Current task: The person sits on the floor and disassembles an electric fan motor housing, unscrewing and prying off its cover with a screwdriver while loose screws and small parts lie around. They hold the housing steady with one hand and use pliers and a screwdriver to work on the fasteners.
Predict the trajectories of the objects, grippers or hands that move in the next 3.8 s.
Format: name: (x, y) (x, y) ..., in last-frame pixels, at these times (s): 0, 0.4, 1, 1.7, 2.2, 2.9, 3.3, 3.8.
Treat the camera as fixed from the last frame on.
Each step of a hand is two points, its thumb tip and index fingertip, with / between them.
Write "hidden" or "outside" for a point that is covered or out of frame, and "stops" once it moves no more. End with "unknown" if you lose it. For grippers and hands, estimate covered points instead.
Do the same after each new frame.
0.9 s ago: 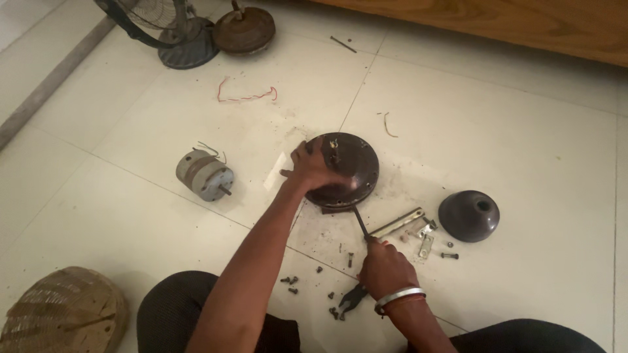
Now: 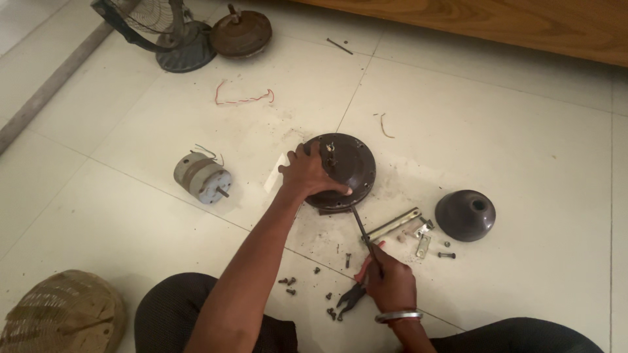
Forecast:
left hand: (346, 195)/(314, 144) (348, 191)/(310, 146) (340, 182)/(304, 155) (337, 168)/(322, 141) (336, 168)/(323, 140) (336, 171)/(322, 139) (339, 182)/(319, 139) (323, 206)/(306, 187)
right hand: (372, 263)/(371, 247) (380, 257)/(379, 244) (377, 263)/(372, 252) (376, 261)/(370, 253) (374, 257)/(366, 252) (362, 257)/(353, 255) (369, 252)/(362, 243) (370, 258)/(364, 245)

